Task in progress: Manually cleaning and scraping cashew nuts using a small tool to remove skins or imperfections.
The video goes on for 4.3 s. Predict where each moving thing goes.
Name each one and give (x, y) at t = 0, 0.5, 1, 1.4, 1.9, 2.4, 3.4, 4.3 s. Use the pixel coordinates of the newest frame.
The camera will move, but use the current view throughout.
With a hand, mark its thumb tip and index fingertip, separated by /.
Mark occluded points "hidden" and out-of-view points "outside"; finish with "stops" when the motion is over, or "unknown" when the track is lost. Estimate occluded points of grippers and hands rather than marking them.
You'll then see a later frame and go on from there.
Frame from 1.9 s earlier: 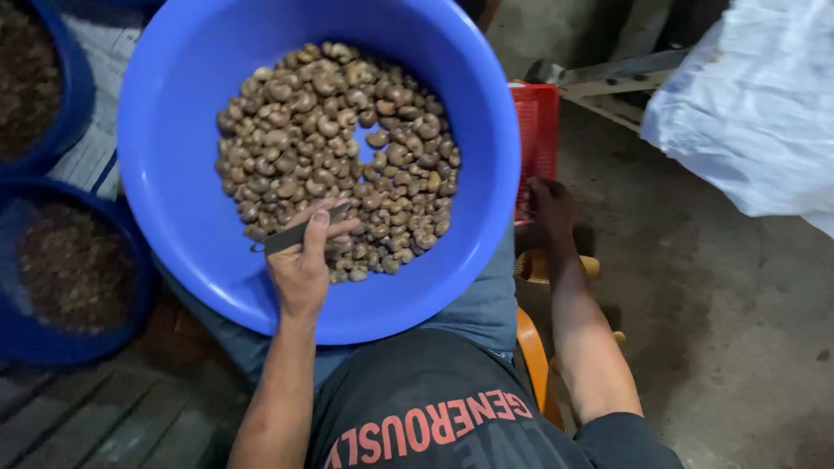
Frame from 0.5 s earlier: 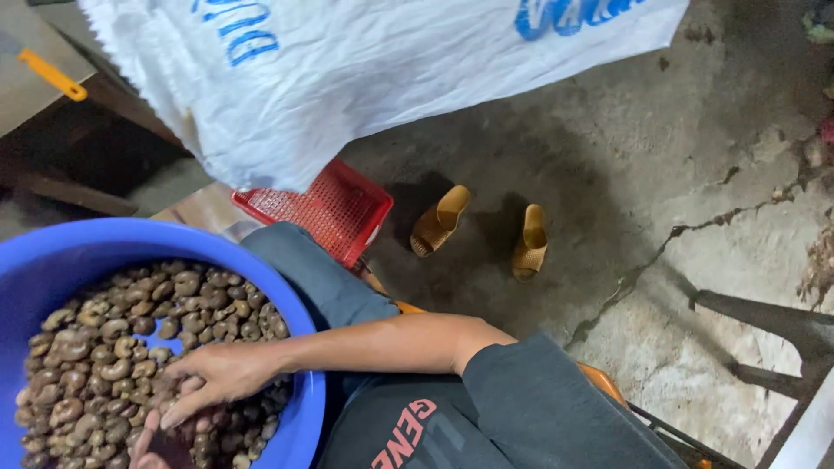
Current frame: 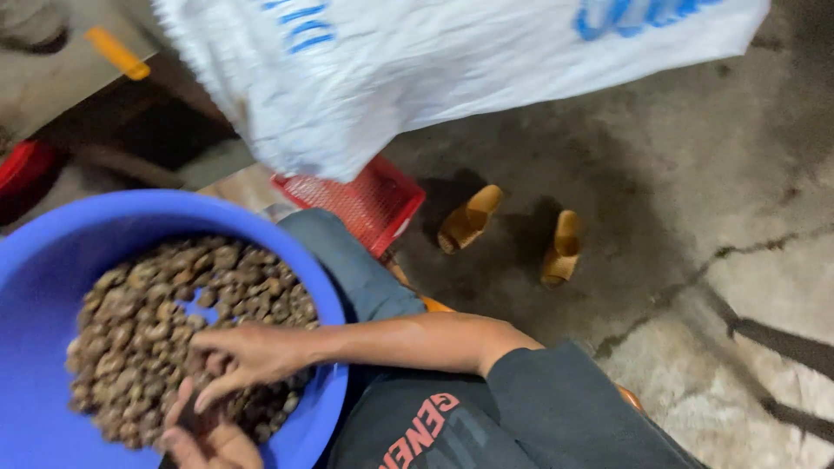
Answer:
small dark metal scraping knife: (182, 427) (167, 464) outside outside outside outside outside outside
left hand: (172, 432)/(189, 387) (170, 438)/(181, 409) (157, 446)/(176, 416) (180, 450)/(191, 429) (166, 461)/(173, 435) outside/(157, 448) outside/(164, 453) outside/(153, 459)
right hand: (207, 406)/(205, 371) (189, 420)/(199, 379) (208, 316)/(204, 285) (327, 200)/(344, 190) (156, 291)/(145, 288) (189, 373)/(187, 372) (166, 467)/(141, 446) (172, 459)/(155, 442)

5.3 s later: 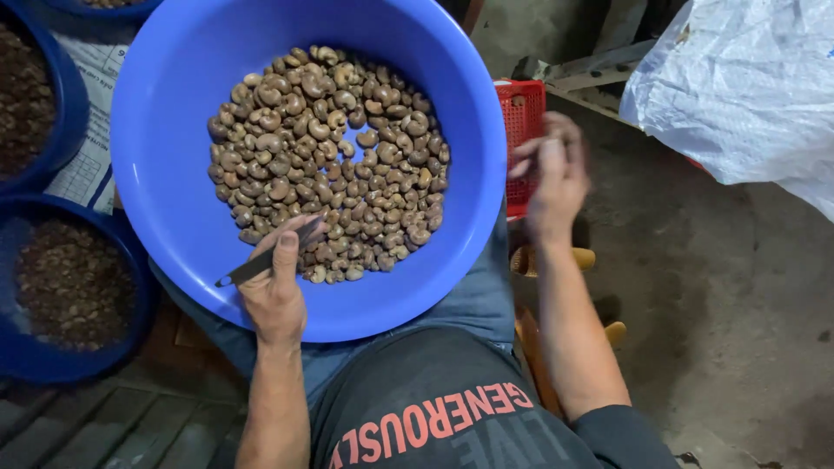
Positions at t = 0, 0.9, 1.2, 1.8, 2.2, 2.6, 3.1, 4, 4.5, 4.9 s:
small dark metal scraping knife: (266, 259) (267, 262) (268, 262) (268, 278) (264, 280) (269, 282) (281, 280) (328, 291) (353, 297) (256, 259)
brown cashew nut: hidden hidden hidden (325, 243) (321, 247) (327, 235) (329, 234) (395, 194) hidden hidden
left hand: (289, 234)/(304, 216) (290, 241)/(304, 226) (286, 244)/(302, 227) (293, 252)/(311, 230) (294, 253)/(312, 237) (302, 259)/(316, 240) (303, 255)/(318, 235) (330, 251)/(326, 226) (369, 251)/(363, 227) (267, 244)/(292, 232)
right hand: (551, 135)/(544, 118) (382, 192)/(385, 182) (392, 212)/(391, 208) (328, 258)/(316, 222) (327, 261)/(309, 224) (337, 249)/(317, 218) (339, 244)/(316, 221) (401, 209)/(380, 178) (532, 146)/(528, 153) (535, 133)/(524, 139)

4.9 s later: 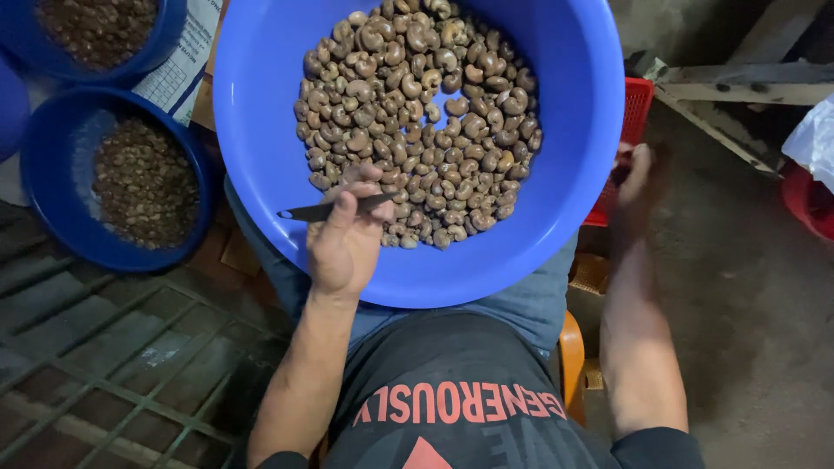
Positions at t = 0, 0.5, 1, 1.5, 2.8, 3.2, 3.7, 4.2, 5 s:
small dark metal scraping knife: (335, 208) (322, 218) (316, 208) (340, 212) (362, 227) (363, 230) (363, 233) (351, 216) (352, 219)
brown cashew nut: hidden hidden hidden (418, 178) (429, 196) (430, 199) (427, 206) hidden hidden
left hand: (349, 196)/(375, 190) (328, 206)/(355, 201) (317, 193)/(345, 174) (359, 193)/(376, 175) (402, 211)/(419, 195) (398, 214)/(414, 196) (398, 214)/(414, 196) (380, 201)/(395, 189) (379, 207)/(392, 194)
right hand: (644, 141)/(627, 144) (468, 135)/(458, 98) (461, 170)/(463, 163) (421, 193)/(423, 166) (435, 208)/(431, 183) (435, 212)/(429, 178) (436, 216)/(419, 187) (637, 148)/(638, 142) (430, 198)/(428, 193)

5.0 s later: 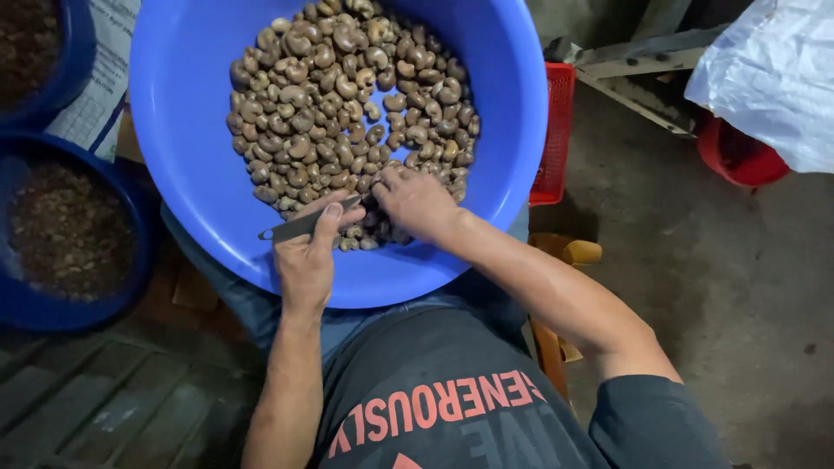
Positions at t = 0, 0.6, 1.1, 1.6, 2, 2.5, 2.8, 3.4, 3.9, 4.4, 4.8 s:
small dark metal scraping knife: (308, 224) (310, 231) (315, 237) (325, 231) (325, 229) (325, 235) (327, 233) (314, 226) (319, 225) (317, 228) (315, 231)
brown cashew nut: hidden (365, 195) (370, 199) (385, 200) (386, 192) (388, 196) (383, 195) hidden hidden hidden hidden
left hand: (334, 208)/(345, 193) (341, 209)/(353, 192) (346, 213)/(358, 193) (363, 210)/(375, 193) (366, 207)/(375, 190) (366, 214)/(377, 194) (367, 210)/(378, 192) (344, 208)/(356, 190) (345, 210)/(357, 196) (340, 214)/(352, 197) (336, 214)/(348, 195)
right hand: (385, 196)/(382, 192) (369, 204)/(353, 184) (373, 213)/(368, 177) (386, 212)/(376, 179) (388, 204)/(385, 171) (380, 209)/(395, 186) (379, 206)/(374, 190) (533, 134)/(544, 126) (576, 115)/(581, 124) (432, 178)/(433, 175) (400, 194)/(407, 181)

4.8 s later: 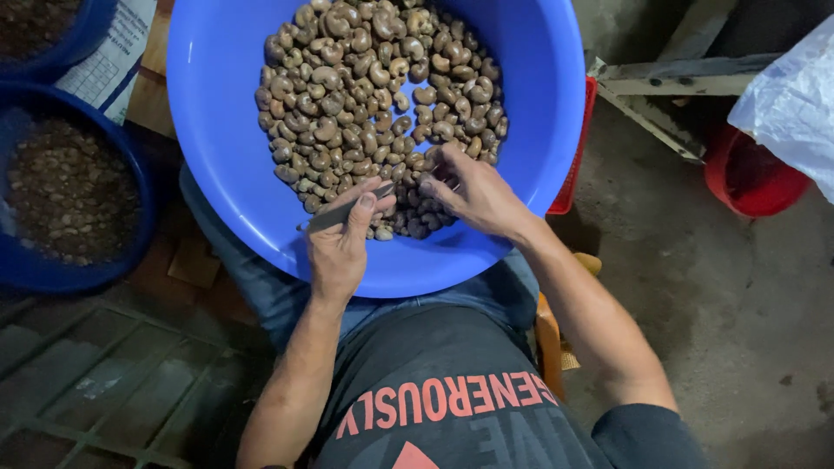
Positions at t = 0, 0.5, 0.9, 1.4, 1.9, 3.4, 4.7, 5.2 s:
small dark metal scraping knife: (343, 212) (349, 225) (351, 228) (352, 227) (347, 226) (344, 207) (347, 232) (349, 234)
brown cashew nut: (429, 181) (411, 195) (410, 200) (413, 203) (412, 203) hidden hidden hidden
left hand: (366, 198)/(379, 180) (382, 203)/(396, 186) (389, 210)/(405, 196) (390, 215)/(406, 200) (381, 207)/(402, 191) (373, 196)/(384, 186) (389, 216)/(403, 203) (386, 213)/(400, 197)
right hand: (429, 185)/(436, 173) (412, 210)/(406, 173) (402, 218)/(411, 180) (407, 218)/(425, 187) (409, 216)/(417, 188) (634, 130)/(630, 122) (407, 220)/(399, 179) (408, 217)/(407, 180)

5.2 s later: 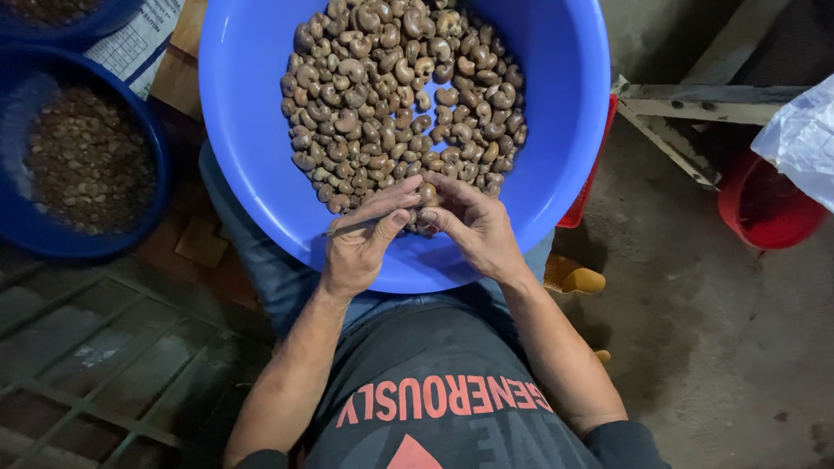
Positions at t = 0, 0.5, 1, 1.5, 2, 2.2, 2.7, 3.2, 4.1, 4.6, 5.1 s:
small dark metal scraping knife: (365, 223) (371, 222) (391, 221) (365, 211) (348, 203) (350, 199) (338, 203) (338, 202) (343, 202) (352, 215) (339, 212)
left hand: (404, 206)/(419, 191) (410, 206)/(423, 192) (422, 206)/(437, 187) (402, 196)/(415, 182) (378, 188)/(391, 177) (378, 182)/(394, 172) (368, 187)/(385, 174) (365, 188)/(384, 175) (368, 189)/(383, 175) (387, 199)/(401, 182) (368, 199)/(389, 184)
right hand: (424, 213)/(426, 176) (425, 212)/(430, 184) (441, 198)/(427, 184) (531, 166)/(534, 134) (606, 148)/(610, 151) (648, 138)/(656, 132) (578, 139)/(583, 137) (526, 153)/(538, 159) (421, 191)/(425, 182) (407, 206)/(406, 173) (418, 208)/(412, 177)

